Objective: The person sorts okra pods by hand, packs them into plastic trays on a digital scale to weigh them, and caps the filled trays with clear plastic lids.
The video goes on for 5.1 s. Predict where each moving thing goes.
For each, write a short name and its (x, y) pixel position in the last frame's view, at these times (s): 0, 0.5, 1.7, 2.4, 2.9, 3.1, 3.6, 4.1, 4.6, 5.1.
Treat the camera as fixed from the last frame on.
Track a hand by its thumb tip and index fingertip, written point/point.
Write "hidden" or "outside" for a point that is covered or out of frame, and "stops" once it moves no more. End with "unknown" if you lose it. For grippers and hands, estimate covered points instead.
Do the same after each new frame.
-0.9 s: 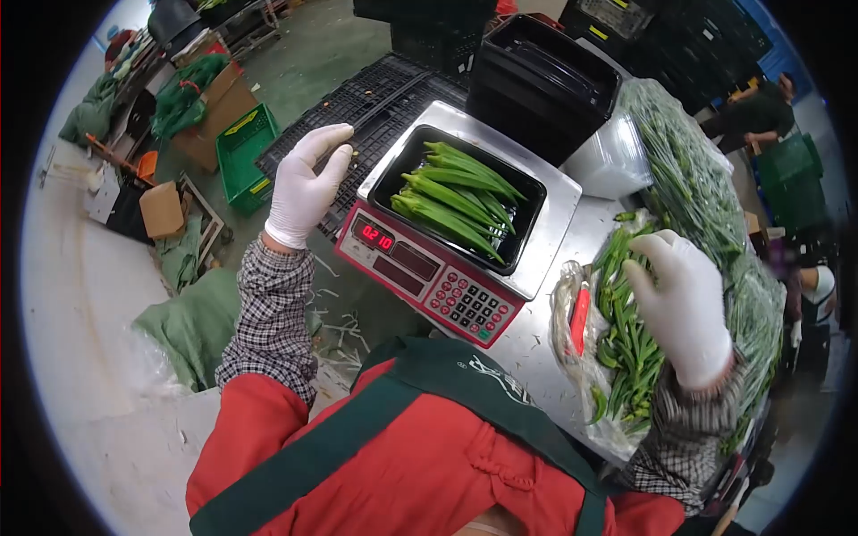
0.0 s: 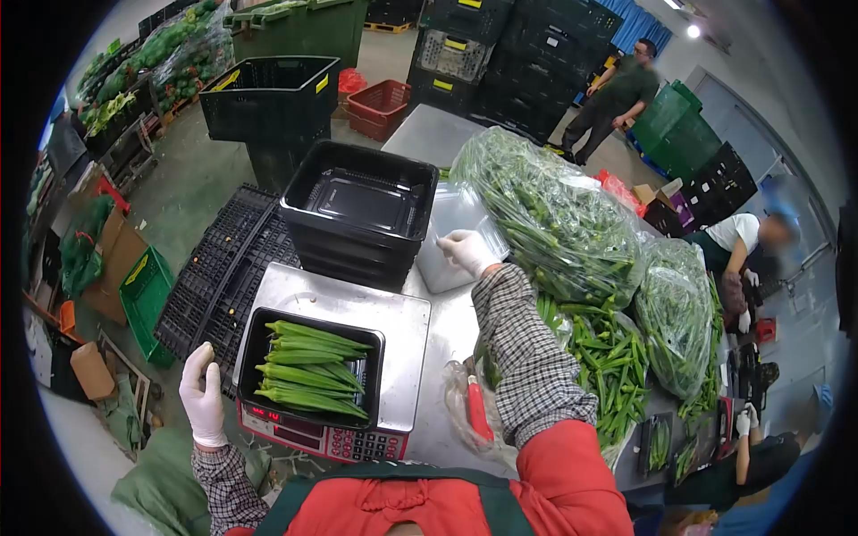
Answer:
clear plastic lid: (459, 230) (458, 231) (292, 371) (311, 375) (314, 370) (316, 370) (318, 372) (320, 370) (330, 367) (335, 380)
black plastic tray of okra: (311, 368) (311, 368) (311, 368) (311, 368) (318, 370) (320, 371) (324, 372) (325, 371) (334, 368) (338, 380)
left hand: (212, 367)/(208, 349) (218, 355)/(217, 337) (230, 393)/(216, 348) (241, 375)/(237, 360) (246, 378)/(245, 360) (248, 376)/(247, 358) (261, 389)/(251, 369) (267, 315)/(276, 320) (269, 318)/(277, 323) (325, 432)/(317, 346)
right hand: (440, 241)/(441, 248) (440, 241)/(442, 249) (336, 332)/(335, 324) (347, 332)/(352, 326) (350, 331)/(357, 323) (352, 331)/(361, 327) (336, 381)/(337, 330) (351, 425)/(333, 335) unknown

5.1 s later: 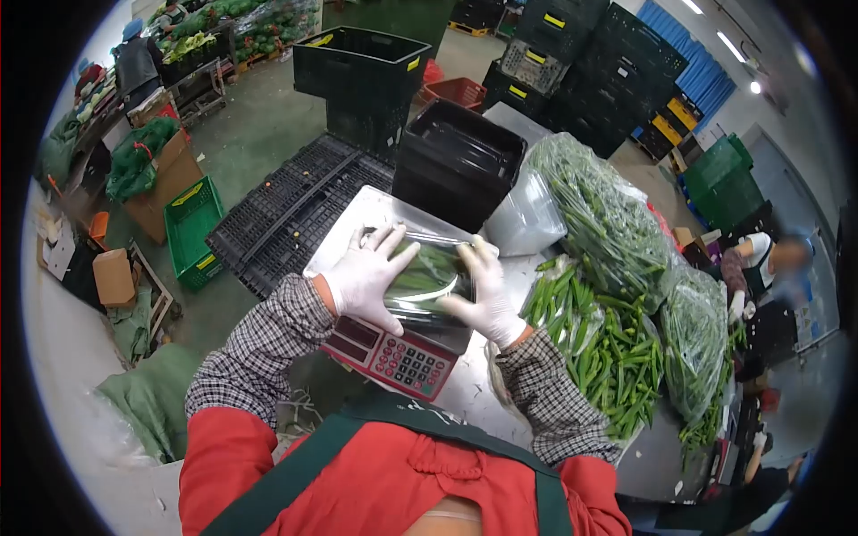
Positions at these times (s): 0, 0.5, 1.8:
left hand: (392, 328)/(413, 244) (393, 330)/(415, 247) (312, 233)/(314, 238)
right hand: (440, 304)/(464, 247) (472, 322)/(461, 307) (541, 294)/(520, 296)

